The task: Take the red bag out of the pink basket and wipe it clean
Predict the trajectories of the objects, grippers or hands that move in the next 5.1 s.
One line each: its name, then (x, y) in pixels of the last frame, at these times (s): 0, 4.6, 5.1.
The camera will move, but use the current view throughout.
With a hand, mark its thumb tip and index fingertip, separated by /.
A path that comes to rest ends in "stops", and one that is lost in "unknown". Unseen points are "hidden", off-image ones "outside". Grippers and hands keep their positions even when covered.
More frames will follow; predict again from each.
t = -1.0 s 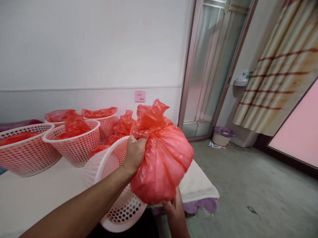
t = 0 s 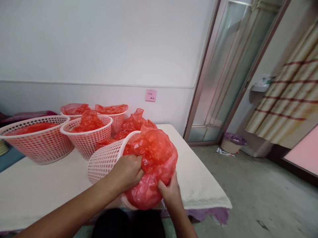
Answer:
filled red plastic bag: (151, 167) (162, 125) (162, 125)
pink perforated plastic basket: (110, 165) hidden (120, 195)
brown and white striped cloth: hidden (159, 179) (129, 172)
right hand: (158, 179)/(165, 163) (158, 175)/(158, 172) (150, 180)/(150, 164)

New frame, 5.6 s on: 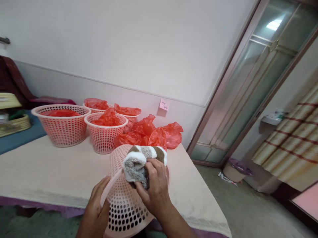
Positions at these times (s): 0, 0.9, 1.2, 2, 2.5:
pink perforated plastic basket: (128, 193) (112, 191) (112, 189) (107, 200) (120, 177)
brown and white striped cloth: (142, 165) (152, 183) (150, 186) (151, 188) (127, 218)
left hand: (109, 194)/(110, 179) (82, 207)/(76, 197) (84, 210)/(77, 201) (70, 222)/(71, 209) (102, 216)/(101, 209)
right hand: (139, 179)/(143, 162) (149, 177)/(154, 172) (150, 179)/(154, 175) (148, 189)/(154, 179) (124, 215)/(121, 213)

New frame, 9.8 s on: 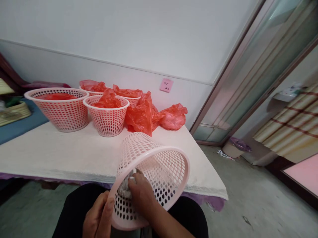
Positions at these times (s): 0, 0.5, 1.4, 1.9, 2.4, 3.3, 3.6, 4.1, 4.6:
pink perforated plastic basket: (149, 178) (149, 180) (149, 186) (142, 184) hidden hidden (144, 186) (145, 185) (149, 184)
brown and white striped cloth: (127, 186) (131, 177) (137, 163) (124, 177) (146, 155) (129, 179) (133, 162) (131, 165) (136, 170)
left hand: (114, 200)/(115, 208) (112, 196)/(112, 206) (115, 188)/(109, 205) (106, 192)/(109, 197) unknown

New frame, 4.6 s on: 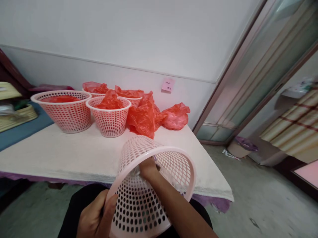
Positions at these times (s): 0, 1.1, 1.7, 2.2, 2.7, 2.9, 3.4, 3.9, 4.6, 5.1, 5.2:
pink perforated plastic basket: (151, 185) (147, 177) (151, 174) (152, 183) (150, 178) (152, 176) (156, 182) (156, 184) (160, 176) (159, 180) (160, 181)
brown and white striped cloth: (138, 170) (127, 208) (122, 196) (142, 178) (131, 206) (129, 203) (143, 184) (143, 180) (135, 194) (149, 176) (153, 168)
left hand: (115, 198)/(115, 210) (114, 170)/(105, 186) (111, 190)/(115, 190) (114, 193)/(111, 206) (112, 172)/(105, 186) (117, 178)/(113, 188) (118, 188)/(114, 203) (123, 195)/(120, 206) (125, 191)/(123, 200) (125, 195)/(124, 204) (128, 199)/(126, 209)
right hand: (139, 169)/(135, 162) (124, 218)/(121, 212) (118, 209)/(118, 189) (135, 183)/(133, 173) (132, 222)/(129, 212) (128, 218)/(125, 202) (144, 194)/(141, 192) (134, 180)/(132, 173) (128, 218)/(129, 194) (149, 174)/(146, 170) (146, 167)/(144, 163)

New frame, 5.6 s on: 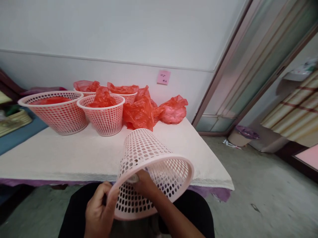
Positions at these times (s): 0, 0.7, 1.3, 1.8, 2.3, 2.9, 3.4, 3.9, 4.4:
pink perforated plastic basket: (150, 174) (151, 171) (149, 178) (142, 180) (143, 171) (146, 171) (151, 179) (148, 177) (146, 174)
brown and white striped cloth: (134, 177) (130, 188) (129, 185) (131, 170) (124, 201) (121, 195) (130, 191) (131, 177) (147, 193)
left hand: (115, 189)/(113, 199) (118, 189)/(119, 197) (113, 188)/(105, 203) (103, 187)/(95, 204) (111, 165)/(100, 179) (106, 184)/(105, 195) (115, 190)/(109, 203) (113, 187)/(111, 197) (111, 180)/(109, 192)
right hand: (131, 180)/(128, 175) (120, 211)/(120, 190) (130, 191)/(125, 180) (128, 175)/(126, 170) (130, 213)/(124, 203) (123, 207)/(120, 197) (135, 197)/(129, 191) (128, 191)/(124, 185) (154, 206)/(149, 203)

